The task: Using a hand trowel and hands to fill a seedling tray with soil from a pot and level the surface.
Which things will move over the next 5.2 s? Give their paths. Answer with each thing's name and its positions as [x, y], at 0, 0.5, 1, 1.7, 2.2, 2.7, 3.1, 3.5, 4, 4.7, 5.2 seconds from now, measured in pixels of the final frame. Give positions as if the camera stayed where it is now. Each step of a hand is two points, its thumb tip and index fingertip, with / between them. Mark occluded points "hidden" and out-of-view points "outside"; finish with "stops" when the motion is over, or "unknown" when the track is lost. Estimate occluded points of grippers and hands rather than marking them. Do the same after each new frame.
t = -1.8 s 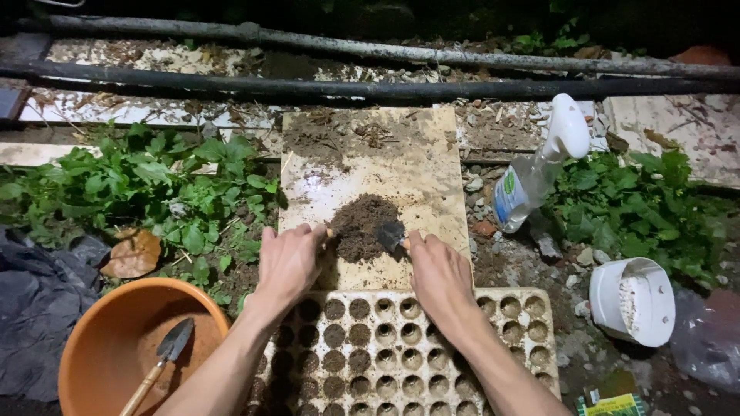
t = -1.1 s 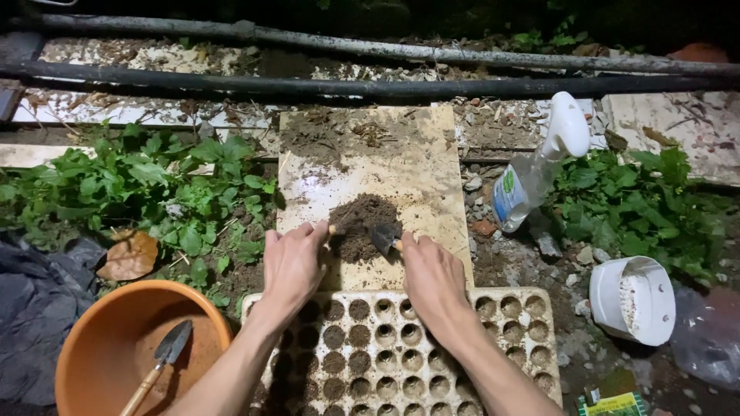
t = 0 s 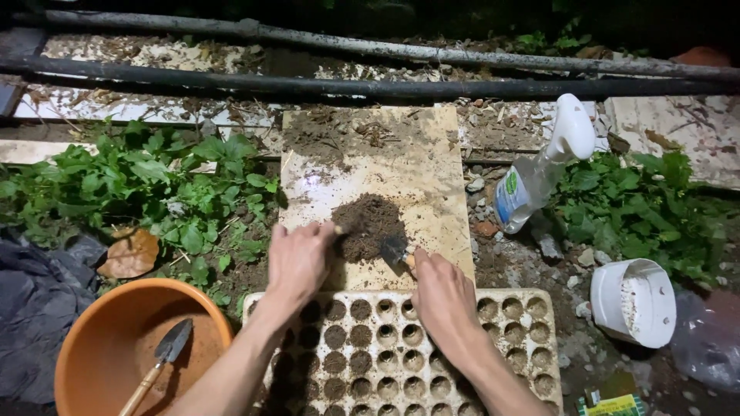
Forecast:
small black-bladed trowel with wooden handle: [404, 255] [405, 258] [405, 260] [410, 265] [417, 263] [418, 255] [408, 246] [430, 243] [438, 257] [412, 243] [419, 250]
mini hand rake with wooden handle: [338, 230] [338, 226] [332, 221] [349, 241] [335, 232] [328, 240] [344, 244] [316, 223] [314, 250] [341, 240] [337, 232]
left hand: [317, 240]/[328, 245] [310, 239]/[328, 235] [313, 236]/[325, 235] [333, 248]/[337, 253] [316, 250]/[330, 245] [310, 254]/[314, 267] [330, 249]/[330, 269] [299, 241]/[311, 240] [310, 272]/[308, 267] [319, 251]/[329, 264] [319, 244]/[328, 255]
right hand: [440, 288]/[417, 264] [439, 293]/[421, 274] [440, 293]/[420, 269] [445, 296]/[427, 272] [453, 293]/[436, 278] [450, 282]/[434, 262] [436, 275]/[424, 264] [459, 272]/[446, 256] [470, 280]/[456, 267] [438, 263]/[426, 255] [454, 275]/[432, 265]

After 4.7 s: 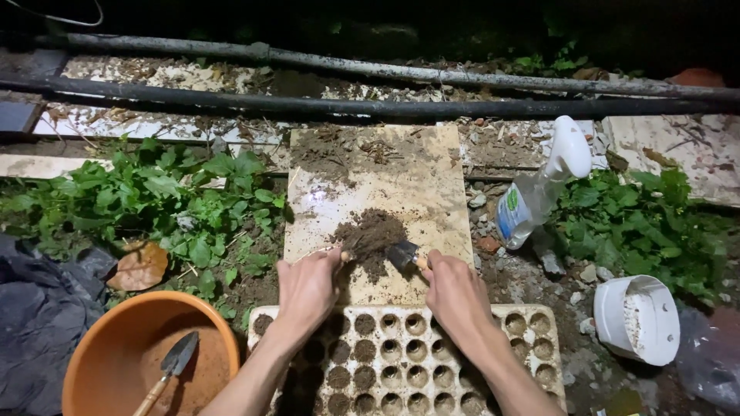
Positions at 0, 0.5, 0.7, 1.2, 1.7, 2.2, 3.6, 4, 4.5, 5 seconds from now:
small black-bladed trowel with wooden handle: [414, 259] [420, 265] [421, 266] [422, 266] [422, 267] [448, 272] [432, 259] [424, 254] [426, 256] [426, 276]
mini hand rake with wooden handle: [345, 255] [341, 248] [353, 249] [354, 241] [363, 225] [295, 249] [311, 239] [354, 245] [321, 252] [332, 275]
left hand: [323, 266]/[332, 279] [323, 259]/[331, 270] [343, 257]/[342, 274] [331, 253]/[342, 264] [345, 246]/[354, 243] [271, 256]/[276, 282] [290, 259]/[306, 256] [326, 263]/[345, 265] [288, 273]/[312, 271] [318, 286]/[324, 293]
right hand: [439, 278]/[428, 271] [455, 291]/[433, 280] [454, 293]/[435, 282] [451, 294]/[434, 291] [441, 295]/[436, 296] [467, 292]/[465, 286] [448, 282]/[445, 280] [439, 277]/[436, 273] [452, 285]/[441, 274] [460, 299]/[440, 293]

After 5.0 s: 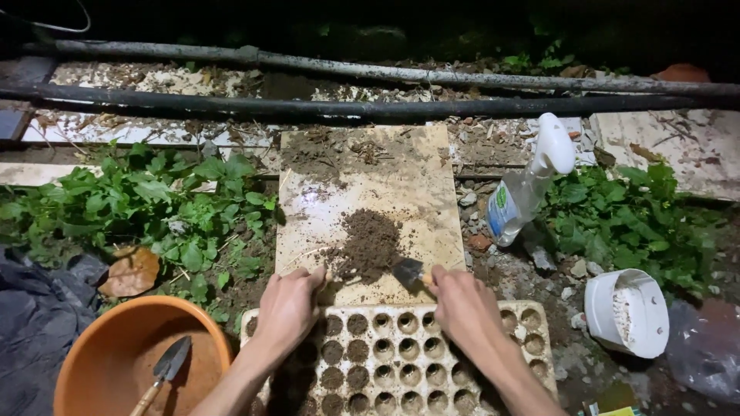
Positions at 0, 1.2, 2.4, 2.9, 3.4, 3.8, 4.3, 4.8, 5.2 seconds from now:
small black-bladed trowel with wooden handle: [419, 276] [424, 257] [413, 239] [413, 259] [418, 267] [429, 270] [430, 260] [425, 267] [418, 271]
mini hand rake with wooden handle: [326, 277] [340, 240] [344, 247] [346, 263] [332, 272] [320, 278] [318, 257] [347, 268] [351, 272]
left hand: [312, 288]/[318, 295] [327, 266]/[336, 261] [326, 279]/[335, 270] [331, 292]/[339, 283] [320, 291]/[330, 296] [296, 304]/[311, 300] [313, 275]/[317, 276] [342, 281]/[339, 285] [329, 288]/[344, 292]
right hand: [453, 298]/[433, 293] [437, 279]/[436, 276] [433, 264]/[425, 263] [434, 280]/[425, 275] [453, 295]/[432, 275] [459, 305]/[439, 278] [451, 285]/[442, 278] [452, 292]/[437, 277] [444, 297]/[428, 289]

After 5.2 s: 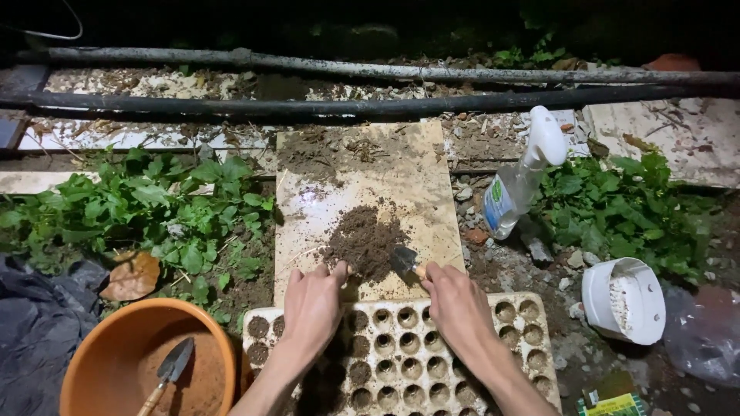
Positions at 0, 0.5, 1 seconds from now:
small black-bladed trowel with wooden handle: [414, 267] [440, 286] [427, 297]
mini hand rake with wooden handle: [347, 269] [324, 289] [329, 298]
left hand: [326, 286]/[340, 290] [297, 326]/[316, 295] [322, 344]/[318, 284]
right hand: [440, 292]/[424, 285] [454, 310]/[451, 301] [426, 321]/[433, 297]

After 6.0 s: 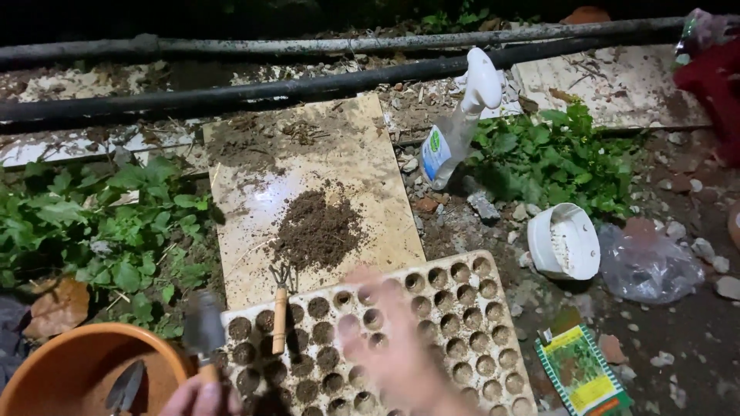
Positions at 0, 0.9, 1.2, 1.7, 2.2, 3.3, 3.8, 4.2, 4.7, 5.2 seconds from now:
small black-bladed trowel with wooden handle: [207, 352] [340, 319] [372, 282] [354, 261] [355, 241] [351, 242] [348, 240] [358, 239] [358, 236] [376, 263]
mini hand rake with wooden handle: [281, 307] [264, 307] [259, 298] [266, 258] [265, 243] [294, 256] [293, 253] [285, 238] [295, 234] [244, 270]
left hand: [215, 383]/[235, 383] [288, 316]/[262, 309] [239, 332]/[259, 302] [262, 286]/[264, 278] [256, 278]/[255, 258] [275, 276]/[289, 270] [275, 278]/[289, 266] [284, 245]/[283, 252] [291, 250]/[297, 249] [226, 302]/[240, 281]
right hand: [343, 321]/[356, 296] [345, 343]/[337, 342] [382, 300]/[378, 303] [358, 280]/[364, 294] [365, 258]/[371, 276] [360, 258]/[367, 273] [357, 258]/[366, 270] [367, 256]/[371, 271] [364, 256]/[369, 269] [391, 281]/[396, 300]

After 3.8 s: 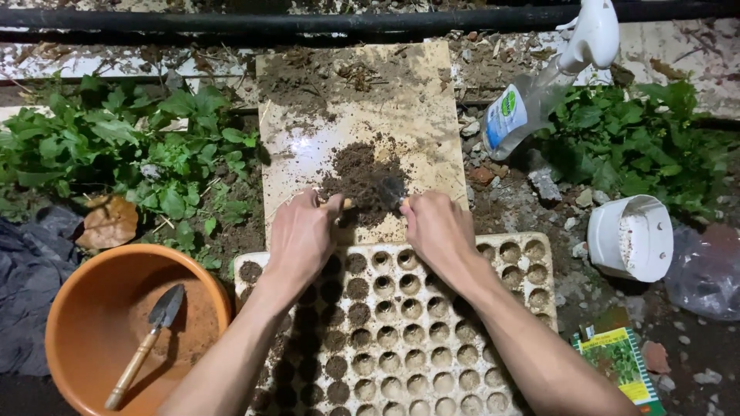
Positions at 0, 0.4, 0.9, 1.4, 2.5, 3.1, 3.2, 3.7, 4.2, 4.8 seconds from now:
small black-bladed trowel with wooden handle: [399, 199] [411, 200] [412, 196] [428, 228] [408, 205] [413, 204] [420, 202] [423, 187] [449, 205] [406, 199]
mini hand rake with wooden handle: [346, 203] [340, 187] [349, 184] [292, 214] [333, 186] [338, 188] [337, 177] [345, 161] [272, 198] [348, 199]
left hand: [320, 227]/[335, 217] [334, 194]/[330, 201] [339, 201]/[344, 201] [268, 243]/[282, 224] [313, 202]/[324, 203] [324, 205]/[332, 204] [322, 193]/[331, 191] [337, 187]/[344, 173] [252, 225]/[266, 214] [333, 237]/[342, 221]
right hand: [407, 220]/[413, 234] [418, 219]/[419, 235] [415, 218]/[418, 233] [442, 249]/[444, 270] [414, 227]/[421, 243] [419, 229]/[423, 247] [425, 229]/[428, 249] [429, 212]/[432, 232] [456, 229]/[456, 245] [411, 227]/[417, 248]

